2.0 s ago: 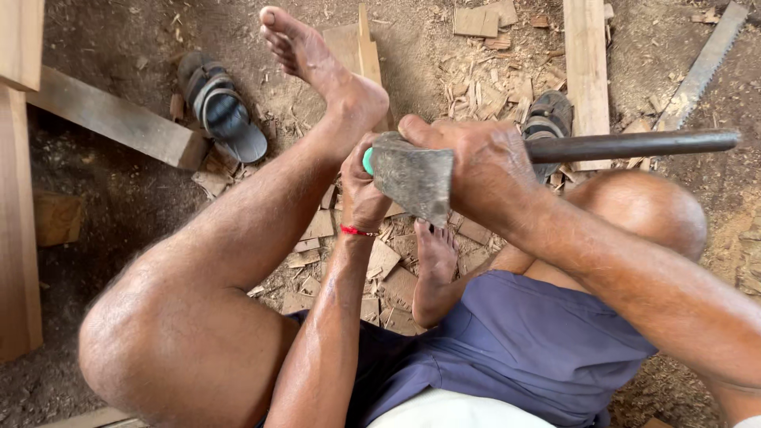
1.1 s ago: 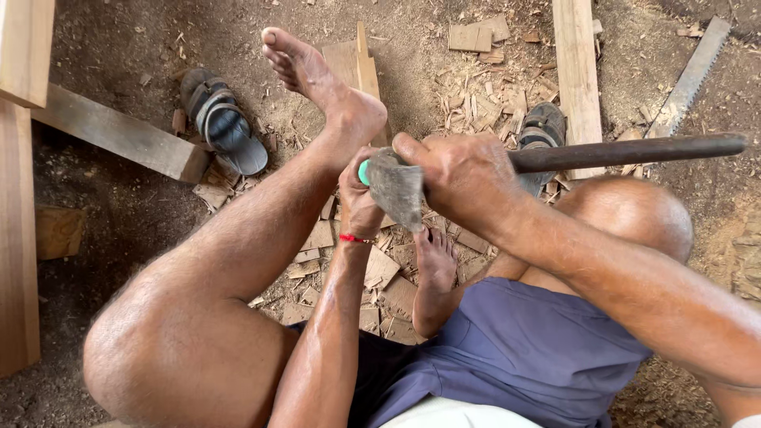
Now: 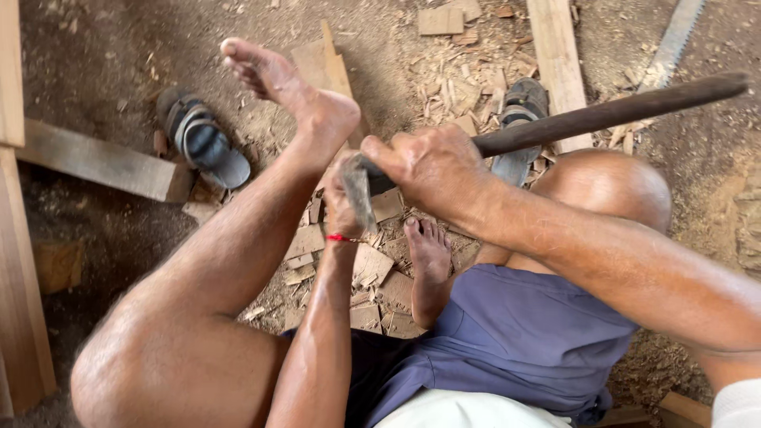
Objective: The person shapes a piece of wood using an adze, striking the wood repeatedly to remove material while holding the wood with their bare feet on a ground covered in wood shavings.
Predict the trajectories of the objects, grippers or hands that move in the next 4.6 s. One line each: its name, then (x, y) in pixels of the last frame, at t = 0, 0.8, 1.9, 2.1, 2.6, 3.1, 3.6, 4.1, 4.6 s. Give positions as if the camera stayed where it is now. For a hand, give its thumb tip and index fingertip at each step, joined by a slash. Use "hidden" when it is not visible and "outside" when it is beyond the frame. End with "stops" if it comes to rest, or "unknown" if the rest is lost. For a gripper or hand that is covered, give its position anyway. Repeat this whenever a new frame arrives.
adze with steel head and dark handle: (363, 188) (419, 130) (381, 171) (394, 180) (367, 176) (376, 167) (374, 127) (380, 154) (388, 171)
green-handled chisel: hidden (341, 158) hidden hidden (323, 165) (317, 157) (310, 148) (325, 147) (340, 147)
left hand: (364, 167)/(371, 157) (364, 178)/(351, 132) (255, 75)/(235, 50) (243, 79)/(218, 32) (242, 82)/(255, 43) (288, 36)/(250, 46) (343, 156)/(319, 120) (357, 151)/(362, 139) (358, 158)/(348, 149)
right hand: (385, 158)/(371, 146) (421, 146)/(439, 124) (399, 159)/(393, 126) (409, 170)/(407, 127) (387, 153)/(381, 139) (398, 147)/(397, 127) (400, 136)/(402, 116) (409, 142)/(404, 131) (410, 134)/(403, 132)

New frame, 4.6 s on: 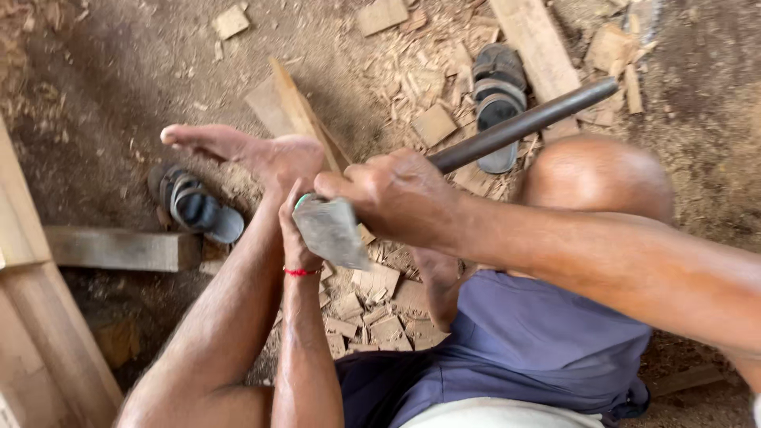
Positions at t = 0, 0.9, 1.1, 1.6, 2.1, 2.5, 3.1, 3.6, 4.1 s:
adze with steel head and dark handle: (331, 229) (322, 233) (327, 241) (317, 240) (303, 246) (441, 252) (590, 130) (635, 30) outside
green-handled chisel: (303, 200) hidden hidden hidden (340, 226) (258, 219) outside outside outside
short wooden workpiece with tenon: (297, 113) (297, 113) (297, 113) (297, 113) (297, 113) (297, 113) (297, 113) (315, 144) (327, 158)
left hand: (322, 205)/(314, 197) (325, 218)/(311, 198) (339, 225)/(333, 208) (341, 226)/(335, 212) (332, 214)/(312, 202) (255, 189)/(222, 193) (432, 94)/outside (340, 156)/(297, 151) (300, 147)/(307, 141)
right hand: (342, 185)/(333, 187) (340, 196)/(326, 192) (345, 202)/(335, 202) (340, 210)/(325, 203) (309, 204)/(317, 196) (321, 265)/(318, 217) (469, 124)/(484, 10) (471, 29)/outside (464, 8)/outside

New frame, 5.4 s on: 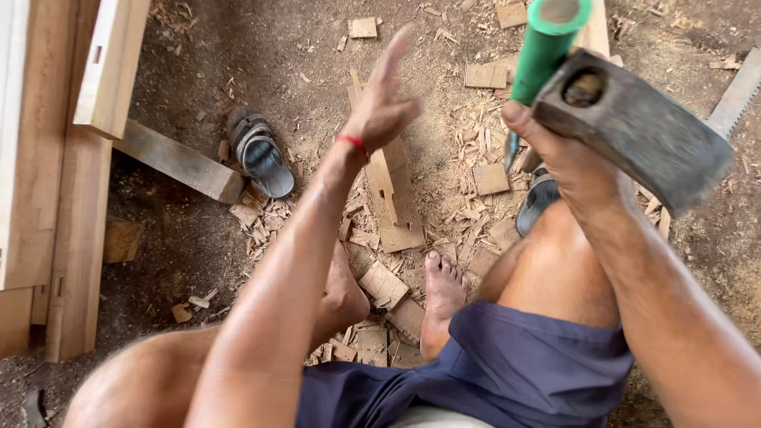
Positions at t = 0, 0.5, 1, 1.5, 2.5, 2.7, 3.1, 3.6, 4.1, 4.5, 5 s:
adze with steel head and dark handle: (630, 128) (611, 140) (580, 104) (597, 93) (590, 85) (591, 85) (566, 83) (453, 181) (447, 188) (394, 184) (494, 107)
green-handled chisel: (535, 69) (496, 105) (443, 107) (426, 161) (427, 167) (427, 169) (416, 163) (393, 182) (393, 175) (392, 170) (392, 162)
left hand: (413, 100)/(410, 19) (510, 100)/(516, 50) (459, 141)/(469, 93) (443, 184)/(444, 165) (433, 190)/(441, 173) (433, 191)/(442, 173) (425, 188)/(432, 171) (410, 209)/(428, 179) (413, 207)/(431, 176) (403, 205)/(413, 192) (416, 192)/(416, 168)
right hand: (509, 113)/(524, 94) (479, 157)/(485, 119) (521, 121)/(547, 121) (553, 104)/(582, 112) (536, 105)/(566, 110) (534, 108)/(562, 114) (494, 122)/(511, 117) (408, 158)/(403, 143) (413, 171)/(401, 165) (406, 182)/(405, 175) (415, 130)/(432, 104)

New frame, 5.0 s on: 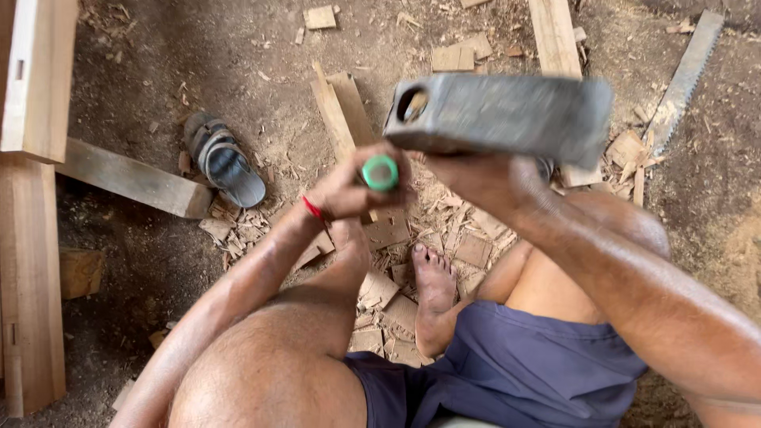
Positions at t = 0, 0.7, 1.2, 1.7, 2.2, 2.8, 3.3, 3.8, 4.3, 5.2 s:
adze with steel head and dark handle: (493, 117) (492, 100) (403, 206) (428, 224) (475, 195) (564, 85) (567, 79) (448, 172) (395, 183) (442, 174)
green-handled chisel: (379, 174) (387, 180) (357, 194) (363, 193) (372, 170) (386, 134) (410, 161) hidden hidden hidden
left hand: (409, 203)/(406, 178) (401, 204)/(408, 183) (388, 217)/(398, 189) (384, 230)/(392, 196) (399, 207)/(401, 182) (415, 154)/(395, 123) (422, 183)/(428, 160) (409, 204)/(422, 162) (402, 200)/(406, 174) (397, 191)/(399, 152)
right hand: (410, 145)/(424, 115) (409, 156)/(419, 126) (393, 183)/(390, 171) (378, 193)/(375, 183) (391, 178)/(406, 148) (446, 130)/(473, 113) (455, 129)/(479, 121) (422, 171)/(423, 153) (394, 176)/(394, 161) (402, 152)/(415, 142)

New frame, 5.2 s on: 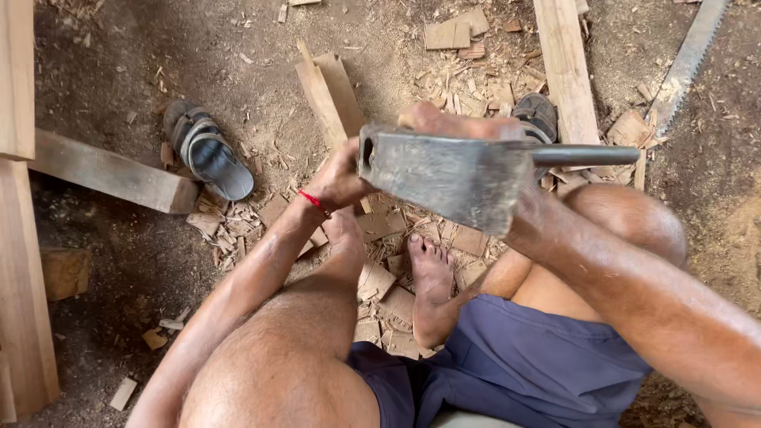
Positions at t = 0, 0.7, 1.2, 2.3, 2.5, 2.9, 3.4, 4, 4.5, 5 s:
adze with steel head and dark handle: (446, 176) (378, 177) (363, 211) (366, 220) (353, 209) (373, 202) (363, 207) (342, 197) (418, 108) (431, 131)
green-handled chisel: hidden hidden hidden hidden (335, 187) hidden hidden hidden (351, 142) (350, 160)
left hand: (397, 191)/(396, 150) (372, 202)/(376, 174) (361, 199)/(365, 181) (358, 201)/(359, 186) (362, 205)/(363, 188) (359, 210)/(360, 191) (342, 204)/(345, 190) (364, 181)/(363, 179) (360, 152)/(342, 111) (382, 177)/(375, 143)
right hand: (402, 155)/(415, 143) (370, 167)/(383, 141) (384, 174)/(369, 160) (366, 172)/(359, 159) (371, 175)/(347, 158) (376, 174)/(367, 158) (381, 176)/(370, 158) (367, 161)/(365, 151) (397, 150)/(416, 137) (423, 167)/(417, 148)

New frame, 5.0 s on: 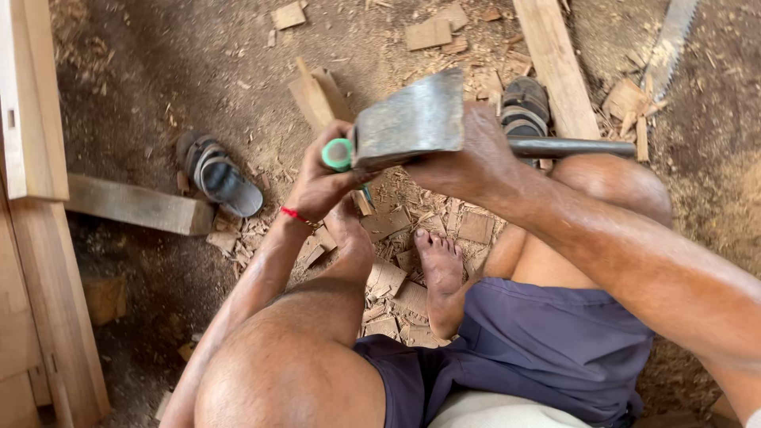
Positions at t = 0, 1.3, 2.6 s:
adze with steel head and dark handle: (410, 121) (399, 171) (378, 188)
green-handled chisel: (342, 159) (353, 184) (349, 180)
left hand: (374, 172)/(364, 140) (391, 204)/(391, 159) (384, 199)/(382, 170)
right hand: (408, 157)/(399, 138) (404, 174)/(379, 161) (374, 182)/(370, 179)

